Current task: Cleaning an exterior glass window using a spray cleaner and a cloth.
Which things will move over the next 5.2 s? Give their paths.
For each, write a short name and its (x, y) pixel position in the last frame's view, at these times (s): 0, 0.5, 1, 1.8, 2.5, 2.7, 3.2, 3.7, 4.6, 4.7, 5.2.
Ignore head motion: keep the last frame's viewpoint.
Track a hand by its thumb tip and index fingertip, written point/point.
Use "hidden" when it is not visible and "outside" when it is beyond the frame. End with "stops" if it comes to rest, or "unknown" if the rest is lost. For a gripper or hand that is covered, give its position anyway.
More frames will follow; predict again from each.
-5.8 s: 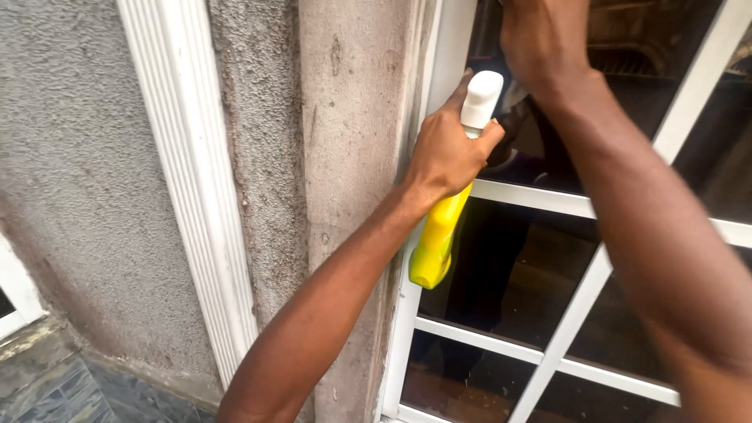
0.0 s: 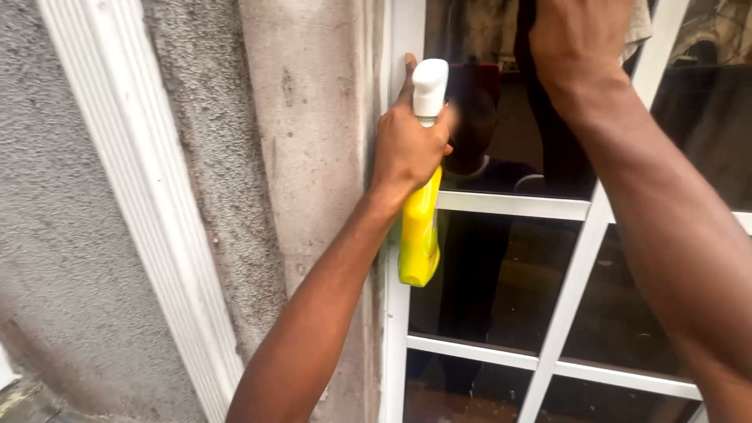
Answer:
yellow spray bottle: (424, 183) (424, 180) (421, 181) (522, 151) (504, 153) (500, 154) (493, 151) (513, 132) stops
off-white cloth: hidden (673, 30) (676, 86) (709, 49) (665, 87) (654, 102) (632, 132) (654, 90) (575, 214) (573, 223) (544, 209)
left hand: (446, 108)/(406, 55) (449, 107)/(410, 53) (450, 101)/(411, 51) (583, 66)/(565, 44) (565, 74)/(553, 80) (560, 79)/(552, 74) (557, 75)/(547, 84) (555, 52)/(550, 85) (552, 56)/(550, 85) (550, 59)/(552, 91) (550, 55)/(556, 89)

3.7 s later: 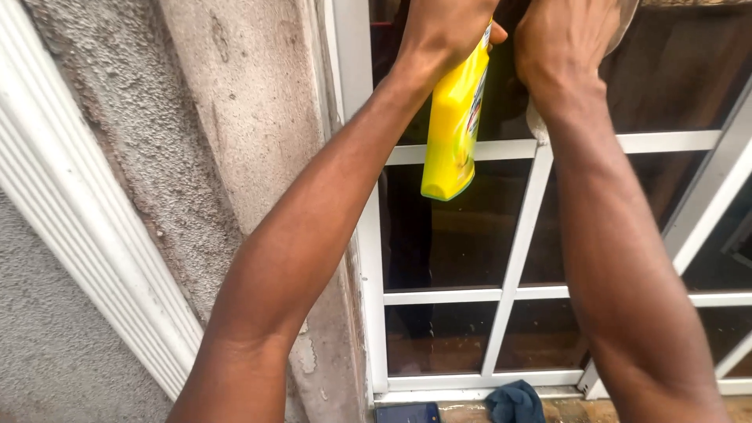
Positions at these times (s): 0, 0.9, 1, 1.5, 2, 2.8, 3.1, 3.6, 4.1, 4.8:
yellow spray bottle: (462, 85) (460, 85) (459, 87) (458, 81) (437, 91) (419, 103) (426, 116) (479, 137) (478, 130) (484, 128)
off-white cloth: (590, 26) (530, 162) (529, 171) (502, 161) (544, 164) (495, 175) (530, 184) (588, 139) (557, 140) (575, 22)
left hand: outside/(493, 29) outside/(492, 30) (489, 1)/(493, 37) outside/(497, 35) (477, 1)/(473, 29) (465, 16)/(457, 25) (470, 36)/(469, 44) (534, 59)/(523, 65) (518, 44)/(507, 58) (517, 40)/(510, 54)
right hand: (543, 3)/(547, 2) (507, 158)/(540, 125) (507, 164)/(541, 135) (498, 167)/(494, 143) (541, 159)/(519, 143) (503, 153)/(476, 133) (551, 146)/(533, 126) (620, 113)/(637, 95) (562, 160)/(568, 122) (600, 39)/(572, 8)

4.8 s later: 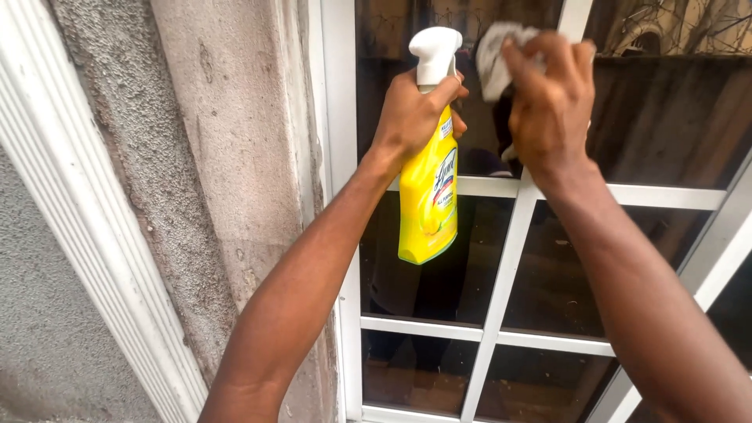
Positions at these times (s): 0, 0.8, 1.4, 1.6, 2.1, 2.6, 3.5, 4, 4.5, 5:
yellow spray bottle: (431, 155) (443, 171) (470, 171) (505, 154) (563, 105) (591, 62) (625, 46) (649, 39) (578, 56) (576, 63)
off-white cloth: (515, 66) (502, 108) (546, 70) (605, 63) outside (686, 0) (725, 6) (728, 12) outside outside
left hand: (458, 78)/(459, 90) (473, 99)/(472, 101) (509, 89)/(506, 91) (567, 59)/(550, 73) outside/(610, 25) outside outside outside outside outside
right hand: (540, 83)/(509, 53) (515, 117)/(500, 95) (581, 27)/(574, 27) (635, 75)/(627, 29) (704, 3)/outside (698, 13)/outside (739, 11)/outside outside outside outside

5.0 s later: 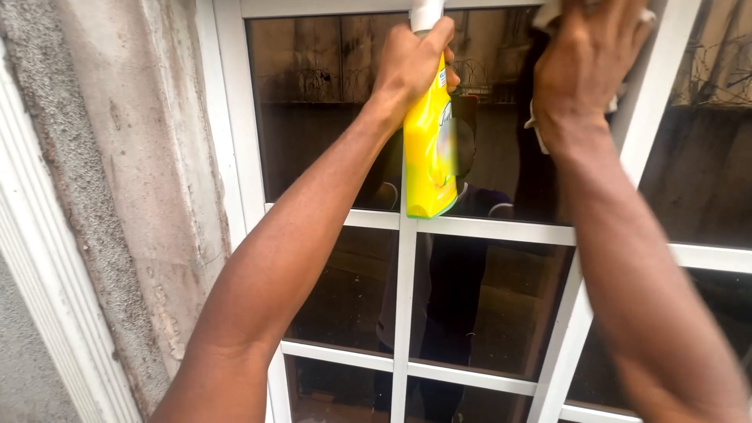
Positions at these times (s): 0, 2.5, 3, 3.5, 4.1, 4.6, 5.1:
yellow spray bottle: (430, 110) (417, 141) (426, 140) (426, 146) (433, 153) (434, 153) (414, 161)
off-white cloth: (583, 38) (579, 60) (542, 37) (654, 67) (637, 89) (574, 88) (511, 87)
left hand: (449, 29)/(448, 59) (430, 55)/(432, 73) (438, 59)/(442, 80) (439, 66)/(440, 87) (448, 67)/(448, 84) (448, 62)/(448, 83) (425, 74)/(427, 92)
right hand: (581, 29)/outside (525, 47)/(507, 34) (482, 50)/(465, 20) (603, 24)/(606, 26) (617, 49)/(611, 27) unknown

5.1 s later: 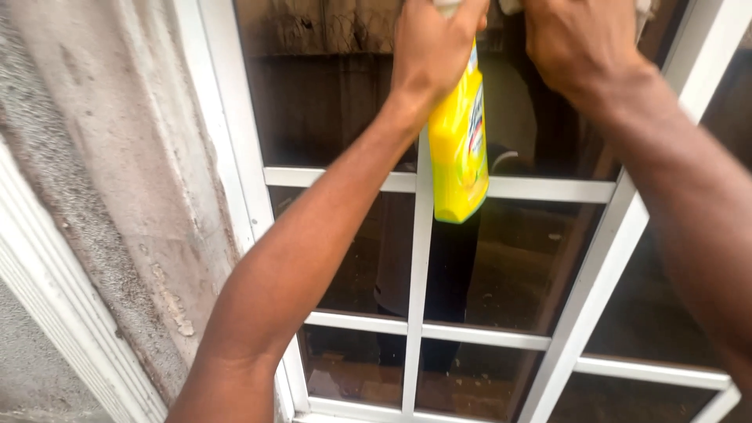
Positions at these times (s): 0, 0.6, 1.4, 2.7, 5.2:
yellow spray bottle: (456, 106) (441, 101) (441, 103) (451, 129) (458, 130)
off-white cloth: (578, 9) (563, 5) (537, 11) (564, 58) (634, 40)
left hand: outside/(475, 18) outside/(454, 9) outside/(452, 23) (489, 13)/(481, 39) (489, 42)/(487, 54)
right hand: (541, 4)/(529, 6) (499, 10)/outside outside (518, 55)/(505, 10) (570, 38)/(584, 10)

